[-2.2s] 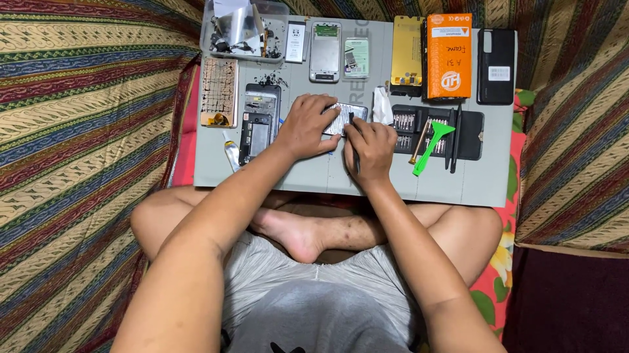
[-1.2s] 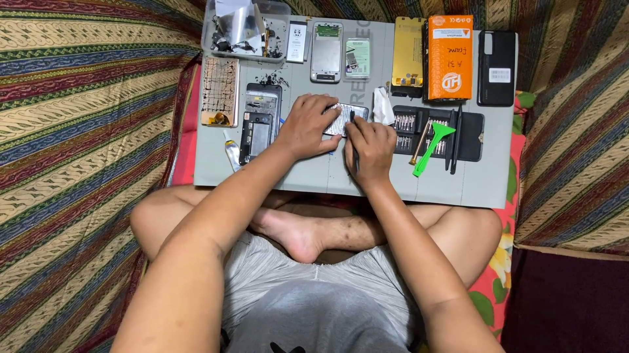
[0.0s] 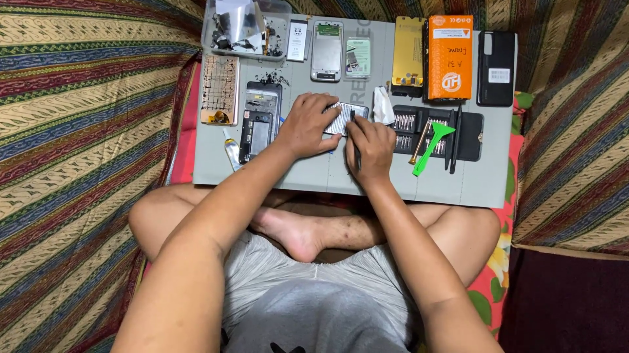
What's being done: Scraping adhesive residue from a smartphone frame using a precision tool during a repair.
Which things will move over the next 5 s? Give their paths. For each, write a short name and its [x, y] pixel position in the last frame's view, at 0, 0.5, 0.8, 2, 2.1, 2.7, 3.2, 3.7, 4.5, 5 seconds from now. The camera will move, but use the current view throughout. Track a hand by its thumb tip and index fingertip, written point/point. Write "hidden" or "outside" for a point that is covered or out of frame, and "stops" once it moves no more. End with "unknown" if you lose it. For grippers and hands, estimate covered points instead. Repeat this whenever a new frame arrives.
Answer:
left hand: [342, 135]/[339, 112] [343, 134]/[338, 112] [342, 134]/[339, 110] [342, 134]/[340, 110] [342, 135]/[340, 110] [342, 135]/[340, 109] [343, 132]/[338, 110] [345, 115]/[342, 105] [335, 96]/[337, 99] [313, 89]/[318, 87]

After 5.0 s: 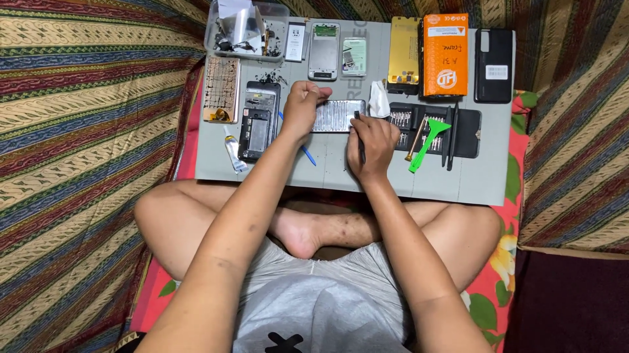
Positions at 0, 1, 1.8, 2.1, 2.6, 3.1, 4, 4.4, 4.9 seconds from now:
black precision scraping tool: [361, 140] [359, 139] [360, 140] [360, 140] [359, 142] [393, 91] [353, 121] [353, 112] [351, 108]
left hand: [312, 89]/[317, 87] [309, 91]/[314, 91] [338, 114]/[337, 107] [332, 107]/[331, 105] stops
right hand: [351, 126]/[350, 121] [351, 126]/[349, 120] [351, 125]/[349, 120] [350, 126]/[349, 120] [348, 127]/[348, 123] [391, 93]/[390, 83] [359, 125]/[353, 117] [362, 118]/[354, 110] [360, 116]/[355, 107]

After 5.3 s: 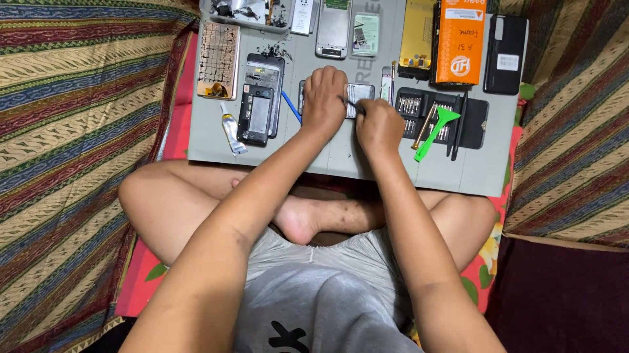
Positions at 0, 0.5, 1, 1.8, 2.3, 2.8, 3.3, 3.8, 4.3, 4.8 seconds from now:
black precision scraping tool: [357, 107] [358, 114] [354, 117] [357, 95] [354, 105] [422, 68] [367, 90] [358, 107] stops
right hand: [365, 115]/[360, 106] [366, 122]/[360, 113] [362, 124]/[358, 115] [364, 105]/[361, 94] [362, 113]/[359, 106] [412, 74]/[415, 74] [368, 95]/[367, 88] [362, 116]/[362, 111] [362, 117]/[362, 114] [361, 115]/[359, 110]

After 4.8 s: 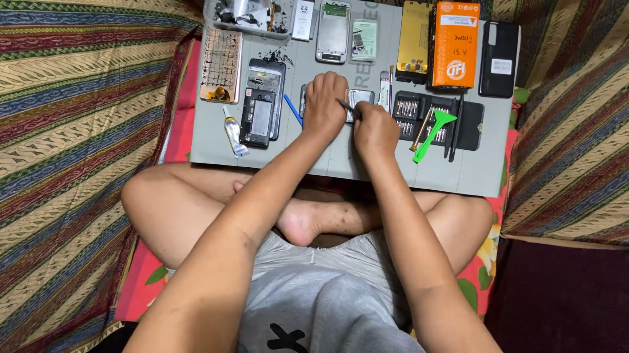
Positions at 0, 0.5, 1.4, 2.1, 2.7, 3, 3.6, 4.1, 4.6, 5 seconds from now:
black precision scraping tool: [354, 112] [420, 73] [379, 119] [371, 136] [366, 139] [362, 131] [364, 128] [364, 129] [370, 130] [411, 107]
left hand: [343, 89]/[344, 91] [344, 87]/[349, 88] [342, 88]/[348, 86] [344, 89]/[346, 86] [342, 86]/[344, 82] stops
right hand: [360, 118]/[357, 114] [410, 82]/[421, 70] [377, 125]/[376, 110] [380, 131]/[380, 110] [356, 132]/[359, 114] [356, 131]/[356, 117] [360, 130]/[358, 117] [360, 130]/[357, 118] [369, 132]/[363, 122] [386, 107]/[402, 94]

